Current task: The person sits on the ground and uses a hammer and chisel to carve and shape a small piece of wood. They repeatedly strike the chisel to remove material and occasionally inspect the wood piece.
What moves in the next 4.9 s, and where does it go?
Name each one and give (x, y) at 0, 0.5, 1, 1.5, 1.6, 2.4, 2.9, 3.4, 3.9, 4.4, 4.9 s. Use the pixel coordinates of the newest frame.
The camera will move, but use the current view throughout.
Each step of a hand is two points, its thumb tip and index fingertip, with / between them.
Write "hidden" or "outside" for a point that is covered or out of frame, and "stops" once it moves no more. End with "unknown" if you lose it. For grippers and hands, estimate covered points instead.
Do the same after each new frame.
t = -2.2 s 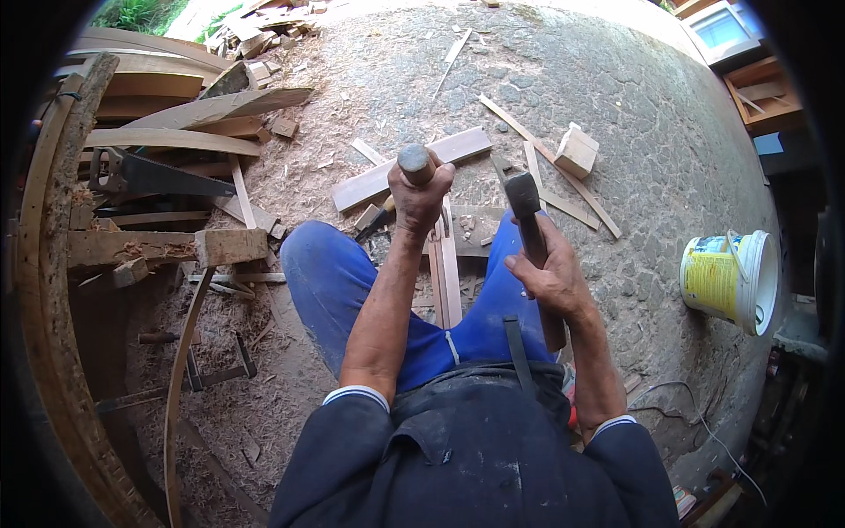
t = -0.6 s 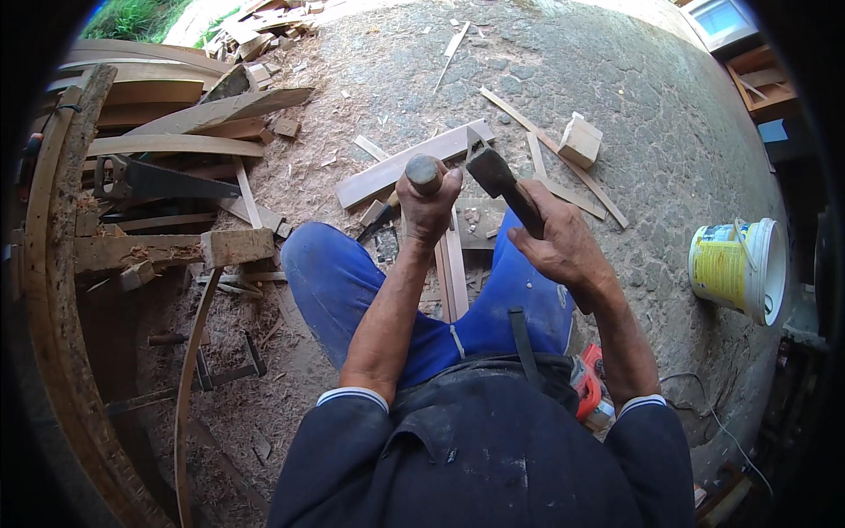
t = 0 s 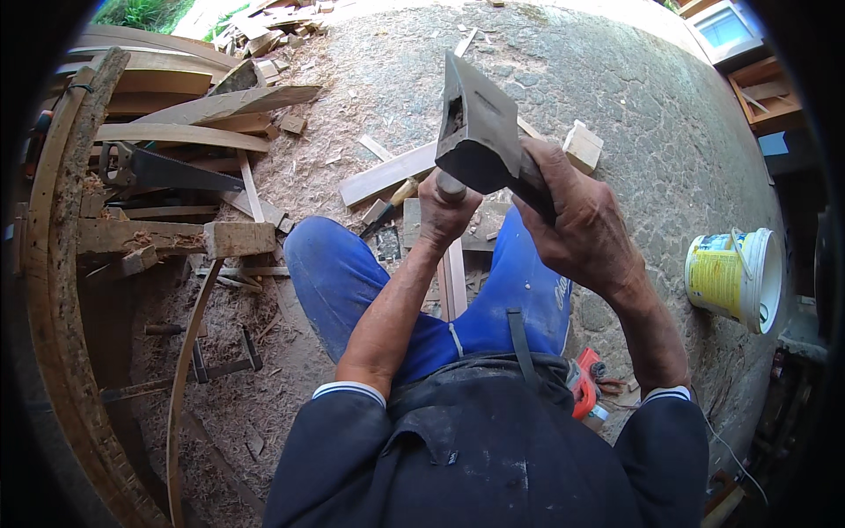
hatchet with dark wooden handle: (504, 156) (523, 188) (519, 209) (482, 192) (499, 192) (568, 223) (558, 229) (511, 167) (500, 191) (500, 194) (562, 180)
wide chisel with smooth light wooden handle: (450, 190) (422, 187) (415, 190) (439, 218) (431, 213) (483, 150) (472, 161) (467, 181) (462, 201) (457, 220) (474, 145)
left hand: (477, 191)/(470, 180) (455, 182)/(447, 186) (455, 186)/(444, 187) (474, 202)/(466, 187) (470, 198)/(460, 186) (508, 155)/(493, 144) (499, 163)/(484, 158) (493, 178)/(491, 160) (471, 194)/(469, 177) (486, 209)/(485, 194) (498, 151)/(484, 151)
right hand: (526, 205)/(517, 158) (525, 226)/(526, 184) (517, 242)/(517, 196) (516, 222)/(512, 193) (522, 230)/(520, 194) (543, 251)/(549, 216) (534, 256)/(541, 221) (538, 222)/(535, 176) (536, 229)/(523, 185) (527, 224)/(521, 198) (544, 213)/(552, 174)

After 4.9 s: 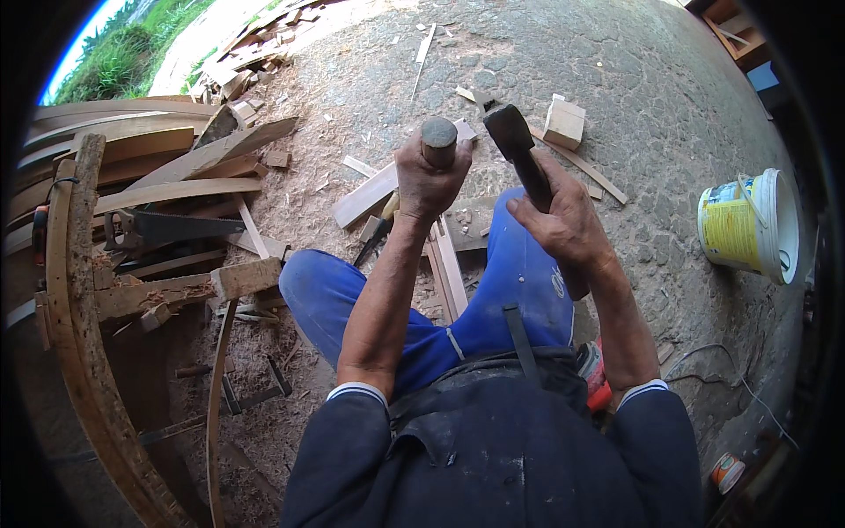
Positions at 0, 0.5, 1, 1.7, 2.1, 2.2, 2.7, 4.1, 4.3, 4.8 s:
hatchet with dark wooden handle: (527, 166) (522, 190) (523, 131) (471, 174) (529, 204) (527, 204) stops
wide chisel with smooth light wooden handle: (438, 148) (436, 155) (431, 163) (451, 235) (352, 158) (347, 183) (346, 201) stops
narrow chisel with frayed mushroomed handle: (376, 231) (376, 231) (376, 231) (376, 231) (376, 231) (376, 231) (394, 205) (399, 182) (392, 189) (383, 196)
left hand: (461, 149)/(448, 153) (462, 156)/(447, 159) (452, 162)/(440, 161) (469, 208)/(459, 200) (381, 153)/(379, 136) (376, 183)/(378, 166) (397, 224)/(386, 210) (442, 177)/(416, 156) (442, 173)/(417, 160) (421, 169)/(417, 183)
right hand: (513, 206)/(517, 162) (507, 221)/(510, 179) (512, 181)/(514, 131) (502, 201)/(497, 173) (527, 230)/(539, 199) (525, 230)/(538, 199) (523, 230)/(536, 200) (521, 222)/(535, 204) stops

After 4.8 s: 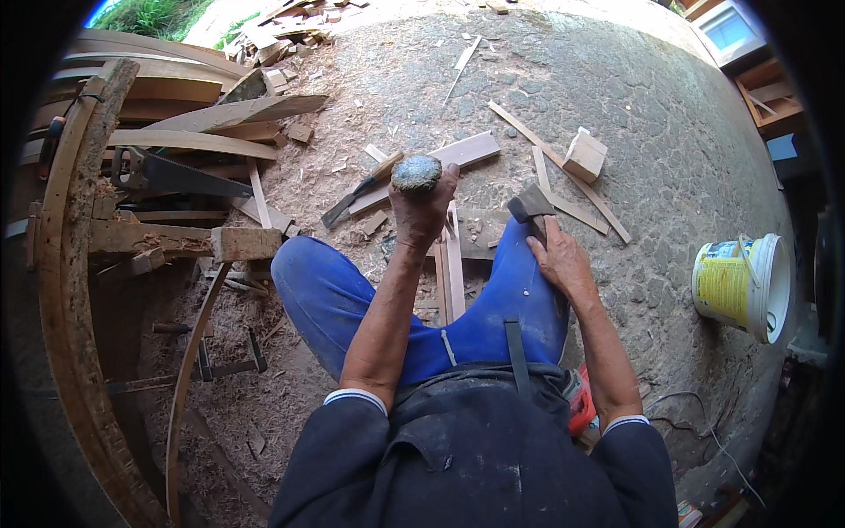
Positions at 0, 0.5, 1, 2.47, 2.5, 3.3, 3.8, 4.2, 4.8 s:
hatchet with dark wooden handle: (537, 219) (547, 209) (575, 174) (530, 240) (531, 240) (478, 120) (487, 156) (533, 221) (528, 222)
narrow chisel with frayed mushroomed handle: (419, 183) (455, 219) (455, 209) (421, 169) (419, 168) (438, 154) (442, 191) (442, 157) (444, 152)
left hand: (450, 170)/(443, 182) (486, 207)/(471, 203) (483, 206)/(472, 199) (453, 159)/(442, 163) (455, 161)/(443, 163) (466, 146)/(460, 144) (473, 163)/(458, 163) (450, 123)/(451, 133) (463, 122)/(456, 129)
right hand: (532, 241)/(548, 228) (530, 256)/(542, 189) (567, 232)/(604, 156) (532, 267)/(539, 236) (531, 265)/(539, 233) (515, 152)/(499, 106) (521, 190)/(510, 160) (527, 247)/(534, 215) (527, 245)/(534, 217)

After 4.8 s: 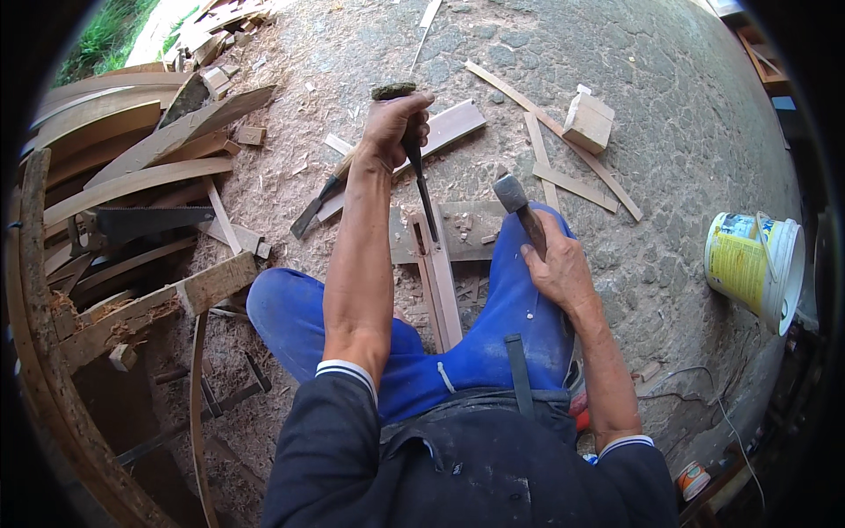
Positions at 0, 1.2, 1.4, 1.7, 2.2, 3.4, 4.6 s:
hatchet with dark wooden handle: (527, 219) (516, 58) (438, 126) (696, 16) (517, 184) (529, 219) (528, 213)
narrow chisel with frayed mushroomed handle: (412, 152) (411, 160) (414, 170) (408, 151) (412, 179) (417, 171) (420, 220)
left hand: (434, 100)/(426, 110) (436, 126)/(433, 131) (434, 119)/(430, 118) (431, 121)/(429, 123) (442, 138)/(431, 136) (439, 132)/(435, 135) (468, 181)/(443, 192)
right hand: (527, 247)/(534, 212) (502, 158)/(518, 56) (493, 149)/(469, 98) (548, 6)/outside (533, 231)/(529, 187) (529, 246)/(536, 211) (529, 248)/(535, 213)

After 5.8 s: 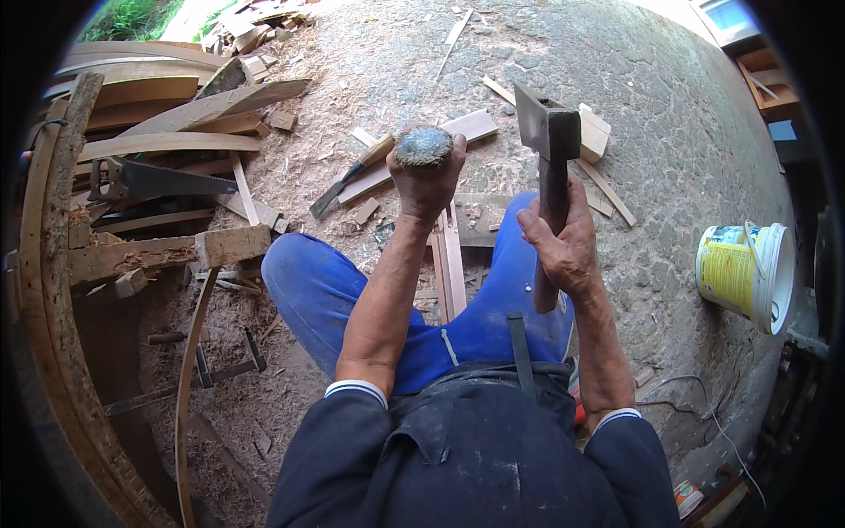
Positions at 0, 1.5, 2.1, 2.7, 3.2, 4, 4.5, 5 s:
hatchet with dark wooden handle: (552, 178) (538, 198) (534, 213) (532, 209) (529, 205) (486, 195) (685, 193) (478, 127)
narrow chisel with frayed mushroomed handle: (425, 157) (431, 138) (432, 187) (415, 117) (423, 146) (436, 172) (443, 186) (439, 156)
left hand: (465, 138)/(451, 147) (463, 129)/(458, 139) (463, 134)/(454, 137) (451, 98)/(444, 105) (454, 125)/(449, 149) (471, 190)/(455, 166) (475, 179)/(457, 177) (465, 107)/(460, 103)
right hand: (519, 214)/(539, 172) (540, 231)/(547, 192) (538, 240)/(543, 208) (537, 237)/(541, 206) (533, 233)/(541, 201) (518, 246)/(520, 198) (564, 224)/(591, 175) (520, 192)/(510, 140)

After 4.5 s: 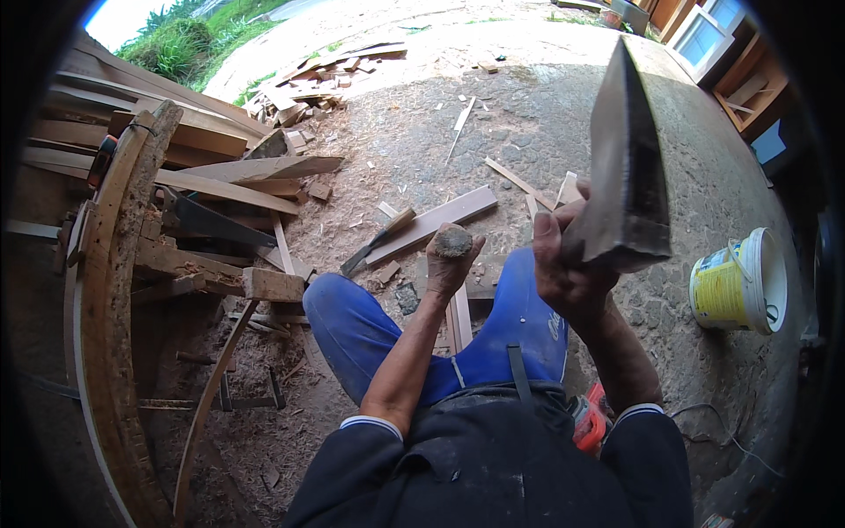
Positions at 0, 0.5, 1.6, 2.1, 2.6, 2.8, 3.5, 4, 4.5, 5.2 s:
hatchet with dark wooden handle: (610, 205) (473, 194) (524, 265) (519, 260) (519, 259) (520, 258) (502, 201) (491, 244) (498, 229) (527, 263)
narrow chisel with frayed mushroomed handle: (452, 246) (447, 220) (417, 180) (441, 201) (434, 203) (448, 213) (453, 228) (465, 292) (442, 202) (450, 182)
left hand: (476, 239)/(462, 238) (466, 181)/(463, 179) (447, 176)/(434, 169) (470, 189)/(456, 187) (455, 187)/(450, 195) (470, 205)/(462, 211) (475, 228)/(465, 218) (487, 255)/(469, 249) (460, 198)/(444, 192) (470, 189)/(460, 170)
right hand: (529, 246)/(539, 207) (506, 239)/(496, 201) (527, 286)/(530, 258) (526, 283)/(528, 258) (525, 285)/(528, 257) (525, 283)/(530, 254) (516, 246)/(524, 188) (508, 276)/(501, 238) (514, 259)/(511, 227) (539, 289)/(539, 260)

